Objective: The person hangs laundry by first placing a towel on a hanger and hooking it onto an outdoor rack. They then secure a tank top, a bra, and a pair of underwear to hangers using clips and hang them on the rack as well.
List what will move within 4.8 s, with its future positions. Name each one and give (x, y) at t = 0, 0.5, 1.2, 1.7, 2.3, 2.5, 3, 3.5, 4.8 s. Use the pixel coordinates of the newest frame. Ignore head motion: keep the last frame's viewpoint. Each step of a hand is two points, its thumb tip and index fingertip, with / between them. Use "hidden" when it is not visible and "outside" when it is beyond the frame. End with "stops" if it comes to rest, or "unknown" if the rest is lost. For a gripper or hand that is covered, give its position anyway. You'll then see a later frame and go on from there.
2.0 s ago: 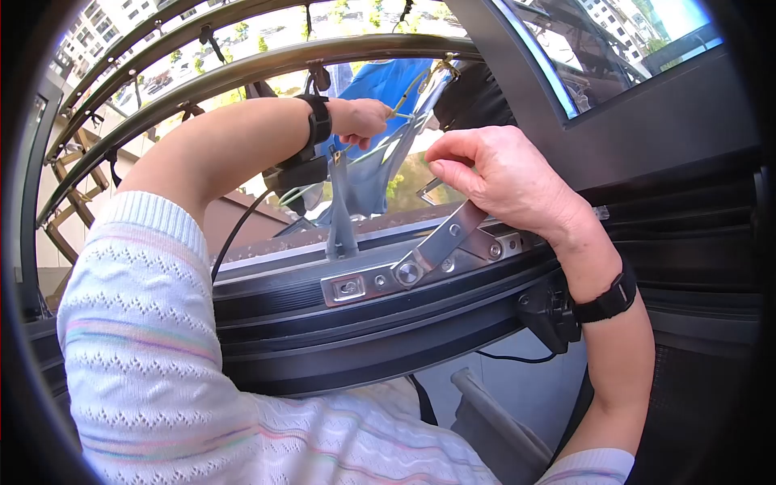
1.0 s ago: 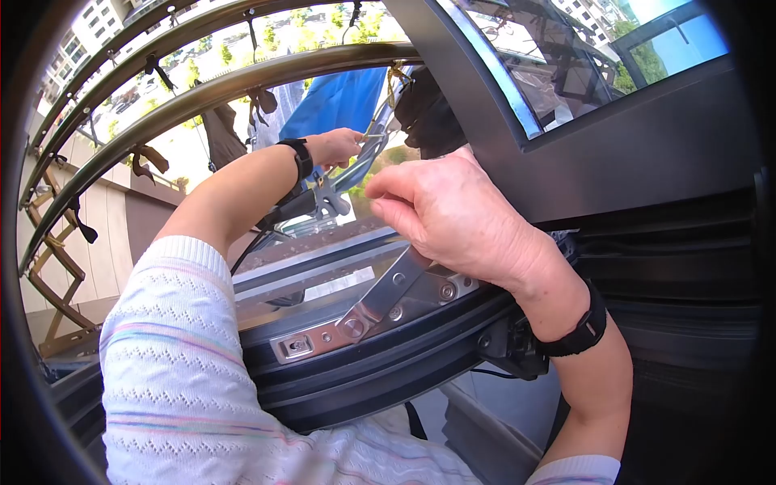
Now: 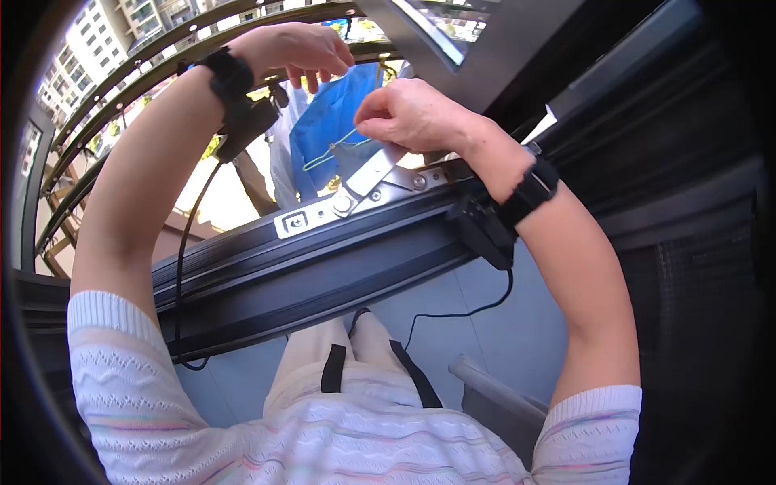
left hand: (342, 72)/(347, 65) (522, 106)/(529, 83) outside outside outside outside outside outside outside
right hand: (364, 126)/(365, 124) (449, 376)/(444, 361) unknown

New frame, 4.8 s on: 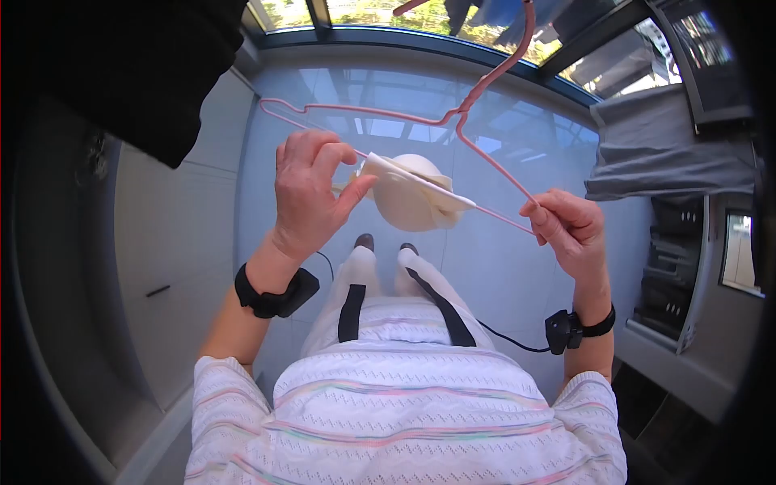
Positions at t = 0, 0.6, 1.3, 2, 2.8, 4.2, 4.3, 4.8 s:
pink wire hanger: (430, 143) (326, 236) (134, 275) (84, 312) (91, 299) (90, 309) stops
beige bra: (412, 192) (349, 280) (152, 310) (90, 300) (97, 291) (95, 306) (94, 309) (101, 326)
metal clothes clip: hidden hidden hidden hidden hidden hidden (86, 173) (103, 313)
left hand: (366, 166)/(353, 139) (312, 289)/(311, 277) (154, 328)/(152, 322) (89, 332)/(86, 330) (99, 319)/(100, 320) (95, 315)/(94, 312) (93, 315)/(92, 311) (85, 317)/(83, 311)
right hand: (534, 208)/(526, 208) (456, 217)/(450, 219) (142, 248)/(149, 247) (82, 260)/(86, 261) (117, 138)/(118, 136) (104, 164)/(102, 164) (86, 171)/(83, 171) (103, 304)/(98, 311)

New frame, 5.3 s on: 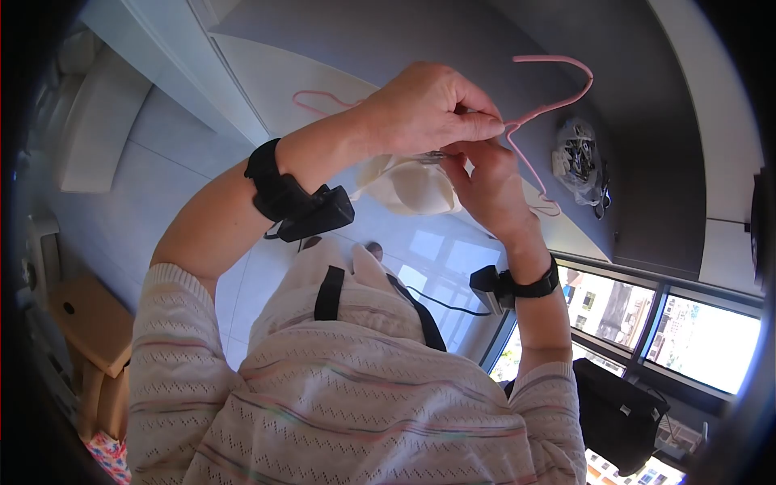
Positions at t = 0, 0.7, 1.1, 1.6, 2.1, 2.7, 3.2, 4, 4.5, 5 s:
pink wire hanger: (479, 143) (474, 175) (465, 244) (456, 397) outside outside outside outside hidden hidden
beige bra: (410, 184) (390, 199) (428, 248) (462, 393) outside outside outside outside outside outside
metal clothes clip: (430, 156) (440, 213) (445, 245) hidden hidden outside outside outside hidden hidden
left hand: (495, 133)/(495, 127) (488, 170)/(489, 160) (465, 243)/(469, 236) (445, 390)/(448, 388) (430, 484)/(431, 483) outside outside outside unknown
right hand: (446, 158)/(447, 148) (414, 176)/(425, 136) (477, 296)/(485, 286) (447, 414)/(455, 408) outside outside outside outside unknown

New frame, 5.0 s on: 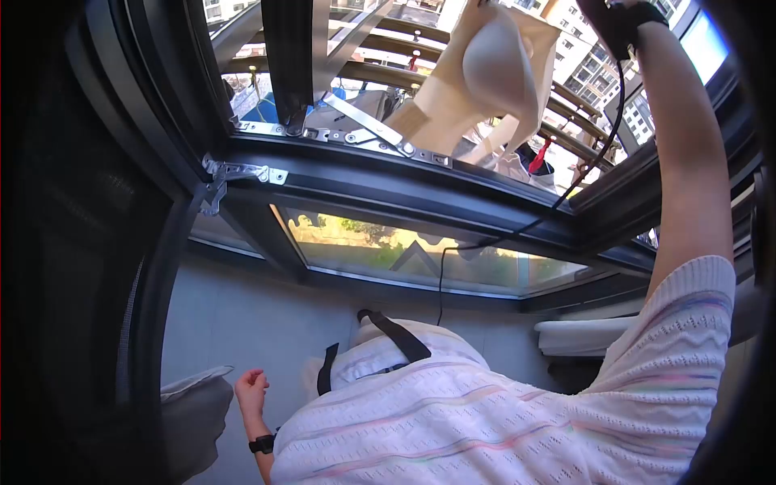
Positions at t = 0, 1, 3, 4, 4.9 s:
pink wire hanger: hidden (395, 143) (339, 123) (338, 138) (328, 128)
beige bra: (491, 79) (381, 181) (334, 152) (348, 172) (337, 162)
left hand: (264, 373)/(264, 369) (275, 403)/(273, 400) (281, 407)/(277, 405) (278, 400)/(275, 397) (283, 405)/(280, 403)
right hand: outside (398, 132)/(397, 141) (334, 108)/(334, 114) (341, 122)/(340, 128) (328, 114)/(324, 123)

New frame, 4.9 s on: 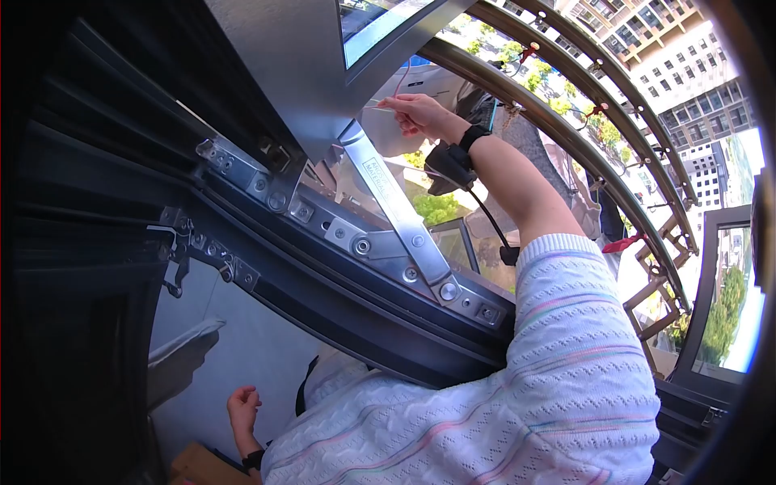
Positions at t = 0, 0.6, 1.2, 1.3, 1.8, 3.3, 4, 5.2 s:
pink wire hanger: (382, 119) (378, 148) (405, 132) (401, 134) hidden hidden hidden hidden
beige bra: (382, 170) (391, 196) hidden hidden hidden hidden hidden hidden
pink wire hanger: hidden hidden hidden hidden hidden hidden (165, 480) (106, 419)
gray sports bra: hidden hidden hidden hidden hidden hidden outside (114, 428)
left hand: (256, 395)/(254, 389) (257, 395)/(257, 391) (257, 397)/(257, 393) (259, 400)/(259, 396) (213, 421)/(210, 417) unknown
right hand: (386, 101)/(380, 110) (382, 135)/(383, 145) (404, 139)/(399, 128) (401, 143)/(399, 129) (435, 105)/(426, 95) (219, 452)/(219, 442) (170, 484)/(164, 474) (98, 418)/(103, 416)

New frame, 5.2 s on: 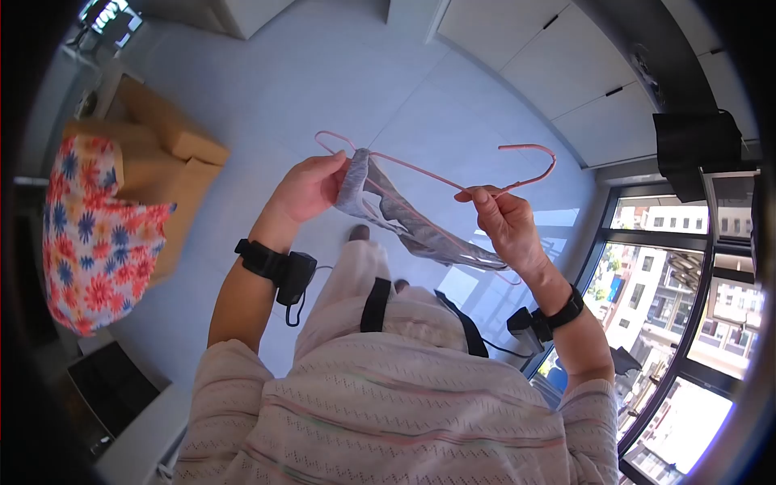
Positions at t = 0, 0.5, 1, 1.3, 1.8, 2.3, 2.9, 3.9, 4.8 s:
pink wire hanger: (443, 200) (491, 110) (566, 66) (591, 56) (588, 23) (605, 18) (632, 26) stops
gray sports bra: (406, 221) (474, 113) (554, 62) (583, 53) (579, 19) (598, 13) (626, 25) (606, 17) (611, 26)
left hand: (344, 156)/(362, 162) (451, 67)/(451, 68) (520, 36)/(524, 34) (558, 25)/(562, 23) outside/(565, 1) outside (604, 5)/(606, 5) (603, 9)/(604, 9) (607, 22)/(606, 21)
right hand: (479, 194)/(460, 199) (510, 113)/(498, 122) (590, 72)/(578, 78) (610, 66)/(599, 70) (602, 29)/(594, 34) (619, 22)/(612, 25) (642, 33)/(637, 34) (608, 13)/(605, 15) (617, 24)/(615, 24)

